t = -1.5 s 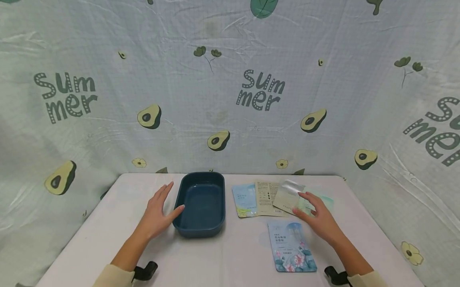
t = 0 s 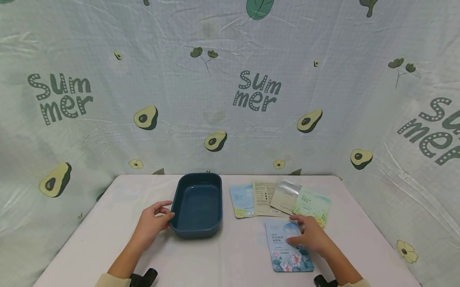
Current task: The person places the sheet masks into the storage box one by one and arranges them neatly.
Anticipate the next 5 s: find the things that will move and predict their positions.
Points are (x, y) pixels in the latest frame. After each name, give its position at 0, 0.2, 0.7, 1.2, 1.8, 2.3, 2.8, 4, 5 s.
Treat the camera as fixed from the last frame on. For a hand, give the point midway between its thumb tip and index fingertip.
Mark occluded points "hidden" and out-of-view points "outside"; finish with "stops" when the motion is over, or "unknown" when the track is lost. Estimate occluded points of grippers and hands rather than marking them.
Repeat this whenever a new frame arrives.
blue floral sheet mask packet: (289, 246) (288, 246) (289, 245) (288, 247) (289, 247) (286, 248) (280, 250) (264, 234) (248, 223)
right hand: (284, 229) (285, 229) (284, 229) (285, 229) (287, 230) (286, 231) (281, 231) (268, 216) (253, 206)

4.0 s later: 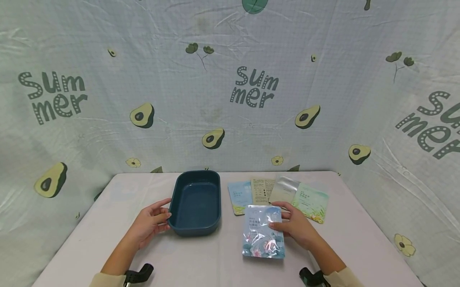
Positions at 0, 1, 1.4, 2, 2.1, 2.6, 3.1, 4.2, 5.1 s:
blue floral sheet mask packet: (263, 231) (247, 221) (241, 218) (227, 211) (225, 210) (214, 206) (206, 202) (198, 203) (198, 207)
right hand: (267, 213) (252, 203) (246, 200) (233, 194) (231, 193) (221, 189) (213, 185) (202, 183) (204, 190)

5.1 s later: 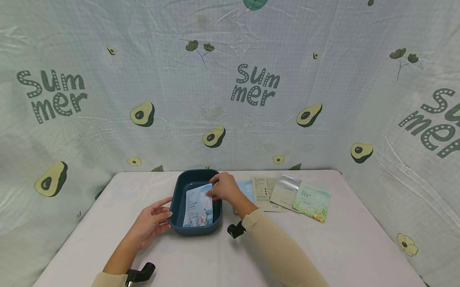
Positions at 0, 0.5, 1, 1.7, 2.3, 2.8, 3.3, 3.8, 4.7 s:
right hand: (204, 189) (206, 190) (207, 191) (217, 192) (230, 196) (242, 199) (261, 200) (275, 201) (299, 196)

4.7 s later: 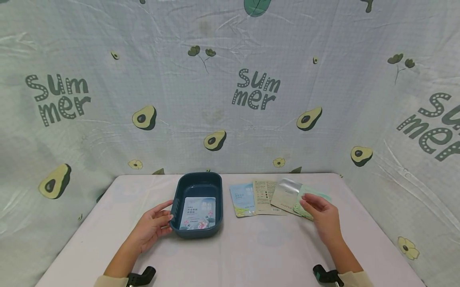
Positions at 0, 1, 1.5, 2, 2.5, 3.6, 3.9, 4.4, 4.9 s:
right hand: (299, 199) (310, 193) (314, 191) (315, 189) (316, 190) (317, 194) stops

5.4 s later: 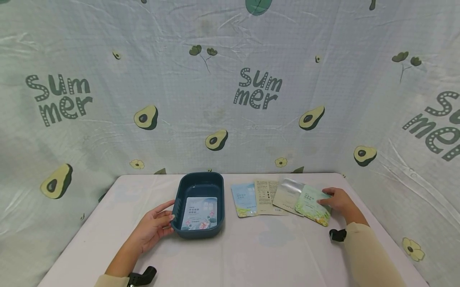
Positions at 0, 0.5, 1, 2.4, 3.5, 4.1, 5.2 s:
green floral sheet mask packet: (313, 205) (313, 204) (313, 205) (312, 208) (311, 206) (307, 208) (297, 211)
right hand: (319, 197) (319, 197) (319, 197) (323, 195) (317, 196) (314, 197) (304, 198)

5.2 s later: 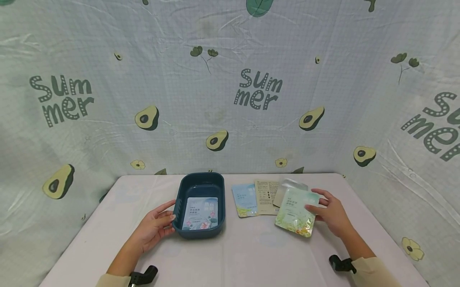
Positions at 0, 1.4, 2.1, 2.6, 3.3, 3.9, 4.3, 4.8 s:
green floral sheet mask packet: (298, 211) (274, 215) (257, 213) (246, 210) (230, 205) (217, 201) (212, 203) (208, 203)
right hand: (305, 198) (280, 199) (263, 198) (252, 194) (236, 189) (223, 184) (218, 185) (213, 184)

